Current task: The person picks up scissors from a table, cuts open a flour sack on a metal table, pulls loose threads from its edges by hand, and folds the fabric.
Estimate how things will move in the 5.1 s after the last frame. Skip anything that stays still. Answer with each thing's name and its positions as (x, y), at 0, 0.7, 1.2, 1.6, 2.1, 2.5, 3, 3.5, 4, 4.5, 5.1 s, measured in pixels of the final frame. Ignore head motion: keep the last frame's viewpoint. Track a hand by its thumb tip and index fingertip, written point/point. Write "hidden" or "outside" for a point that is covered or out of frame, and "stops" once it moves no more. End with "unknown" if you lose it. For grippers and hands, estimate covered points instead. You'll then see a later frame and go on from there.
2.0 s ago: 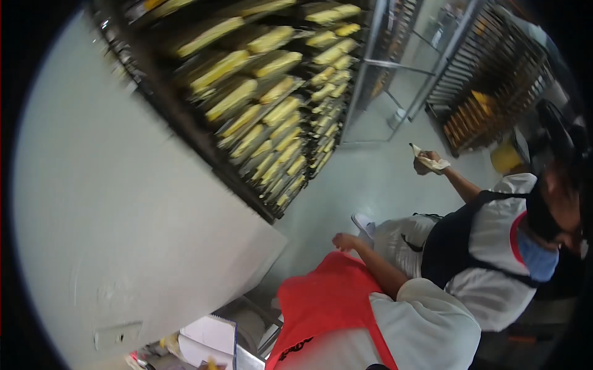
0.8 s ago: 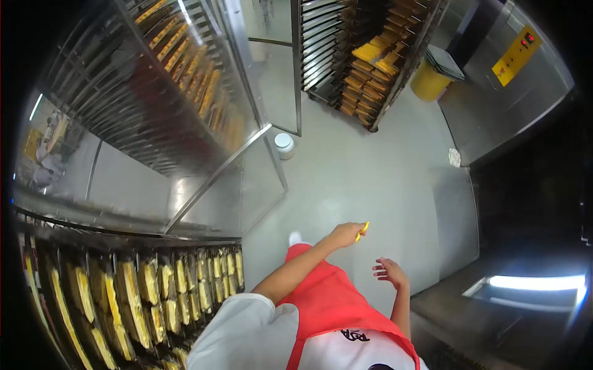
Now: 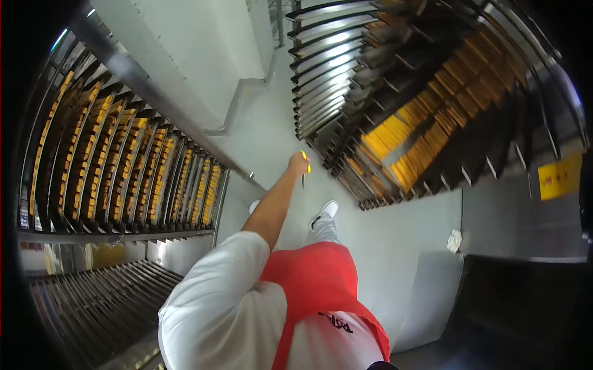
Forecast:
yellow-handled scissors: (305, 167) (258, 90) (214, 63) (264, 30) outside outside outside outside outside outside outside
left hand: (305, 163)/(306, 162) (257, 88)/(257, 86) (213, 66)/(216, 64) (262, 32)/(268, 30) (302, 1)/(305, 0) outside outside outside outside outside outside
right hand: (362, 295)/(354, 298) (360, 115)/(359, 123) (307, 98)/(304, 105) (289, 76)/(285, 82) (308, 55)/(303, 57) (334, 5)/(334, 7) outside outside outside outside outside

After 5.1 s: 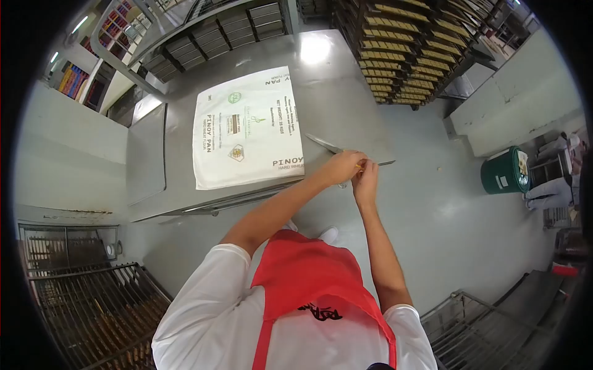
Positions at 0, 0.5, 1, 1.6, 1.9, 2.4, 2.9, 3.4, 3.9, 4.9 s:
yellow-handled scissors: (341, 154) (343, 166) (322, 207) (309, 208) (312, 212) (302, 203) (299, 191) (296, 183) (295, 176) (297, 175)
left hand: (358, 167)/(363, 159) (282, 182)/(282, 170) (277, 177)/(280, 172) (274, 170)/(275, 167) (273, 167)/(273, 164) (273, 165)/(273, 162) (273, 165)/(272, 161) (281, 157)/(302, 166) (291, 158)/(296, 161) (293, 163)/(296, 164)
right hand: (355, 171)/(360, 162) (352, 183)/(355, 177) (336, 219)/(321, 228) (334, 214)/(302, 230) (346, 219)/(309, 238) (333, 210)/(293, 228) (324, 199)/(285, 212) (325, 196)/(282, 203) (321, 186)/(282, 197) (320, 183)/(292, 197)

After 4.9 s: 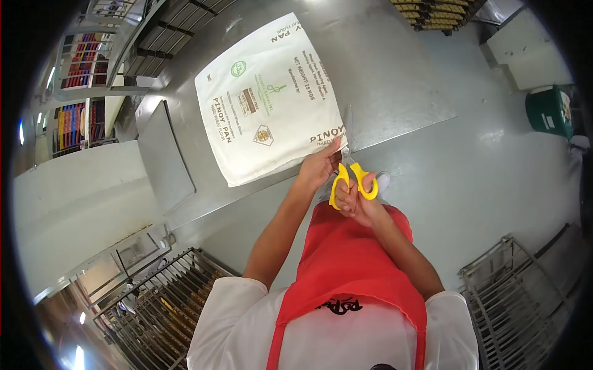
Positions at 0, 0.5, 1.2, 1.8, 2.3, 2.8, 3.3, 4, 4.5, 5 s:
yellow-handled scissors: (347, 161) (350, 158) (343, 150) (336, 139) (331, 122) (323, 114) (325, 97) (325, 97) (328, 86) (325, 74)
printed white flour sack: (269, 99) (270, 95) (267, 99) (264, 100) (260, 102) (256, 104) (258, 102) stops
left hand: (336, 140)/(340, 137) (338, 141)/(341, 141) (329, 142)/(334, 143) (319, 153)/(331, 156) (312, 155)/(318, 157) (305, 158)/(309, 161) (308, 163)/(312, 165) (306, 162)/(309, 162) (312, 168)/(314, 167) (311, 170)/(314, 168)
right hand: (379, 170)/(346, 191) (384, 168)/(347, 190) (372, 155)/(340, 178) (365, 140)/(335, 166) (357, 128)/(328, 151) (349, 115)/(322, 136) (345, 100)/(321, 119) (349, 96)/(322, 123) (348, 85)/(320, 108) (343, 75)/(317, 95)

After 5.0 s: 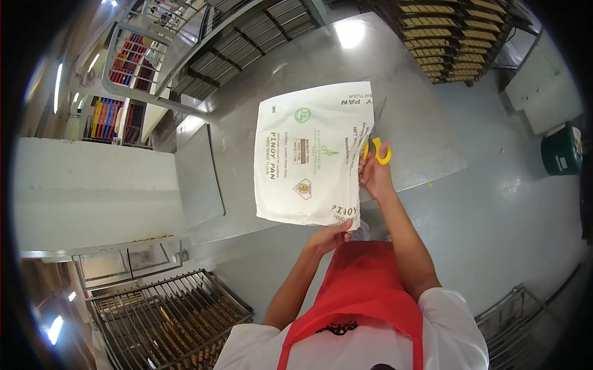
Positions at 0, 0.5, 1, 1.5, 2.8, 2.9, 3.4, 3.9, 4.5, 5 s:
yellow-handled scissors: (372, 139) (371, 126) (365, 123) (362, 111) (362, 82) (361, 81) (368, 74) (407, 102) (406, 154) (385, 164)
printed white flour sack: (312, 153) (310, 154) (308, 153) (301, 150) (312, 148) (312, 148) (313, 148) (299, 153) (316, 149) (304, 156)
left hand: (350, 220)/(352, 219) (350, 220)/(352, 220) (346, 209)/(348, 212) (331, 212)/(337, 209) (361, 214)/(360, 209) (361, 213)/(359, 209) (362, 215)/(360, 212) (361, 211)/(369, 216) (264, 196)/(257, 196) (253, 189)/(248, 191)
right hand: (388, 142)/(363, 156) (385, 129)/(362, 143) (391, 122)/(361, 141) (384, 110)/(355, 128) (377, 78)/(360, 96) (376, 78)/(360, 97) (383, 65)/(369, 83) (406, 112)/(410, 124) (400, 169)/(410, 176) (376, 178)/(385, 181)

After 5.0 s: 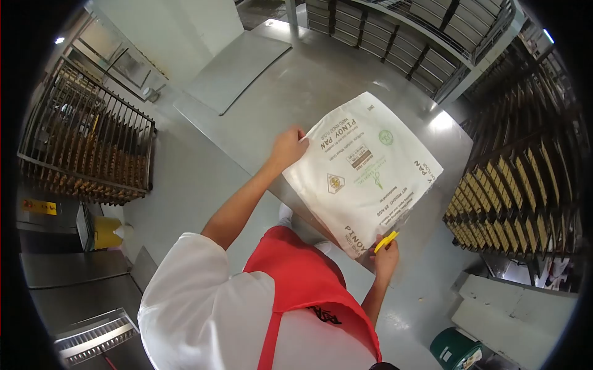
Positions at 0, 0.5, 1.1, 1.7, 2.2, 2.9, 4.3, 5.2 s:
yellow-handled scissors: (394, 234) (383, 236) (384, 243) (400, 274) (431, 271) (496, 195) (437, 145) (439, 146)
printed white flour sack: (364, 170) (360, 164) (279, 114) stops
plain white piece of sack fabric: hidden hidden (370, 182) (369, 187) (378, 192) (384, 203) (364, 198) (370, 201)
left hand: (305, 141)/(299, 137) (328, 132)/(323, 125) (231, 85)/(235, 84) (357, 122)/(363, 114) (396, 140)/(394, 128) (323, 172)/(328, 156) (329, 155)/(322, 149) (348, 130)/(342, 120)
right hand: (380, 235)/(380, 241) (360, 240)/(367, 245) (362, 245)/(372, 255) (384, 264)/(390, 273) (417, 262)/(420, 267) (483, 196)/(487, 186) (436, 150)/(441, 150) (412, 253)/(426, 254)

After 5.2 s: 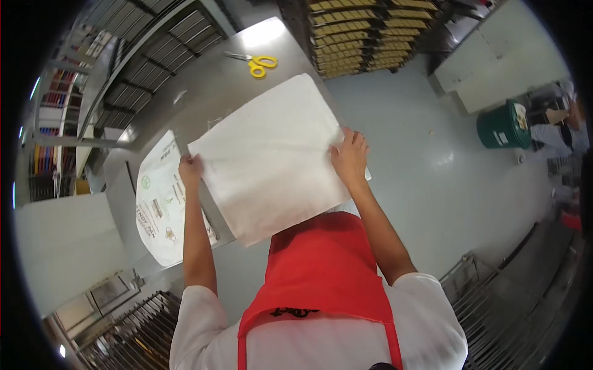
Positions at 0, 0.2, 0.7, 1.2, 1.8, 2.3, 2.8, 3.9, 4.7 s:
loose white thread: (216, 121) (216, 121) (216, 121) (216, 121) (217, 122) (182, 135) (178, 142) (181, 84) (191, 91)
left hand: (197, 154)/(188, 154) (202, 144)/(186, 141) (207, 143)/(202, 141) (198, 131)/(201, 132) (208, 131)/(206, 132) (173, 128)/(177, 128) (190, 139)/(192, 153) (182, 88)/(186, 81) (209, 135)/(200, 137)
right hand: (332, 148)/(344, 131) (303, 155)/(307, 133) (251, 190)/(243, 183) (256, 187)/(249, 181) stops

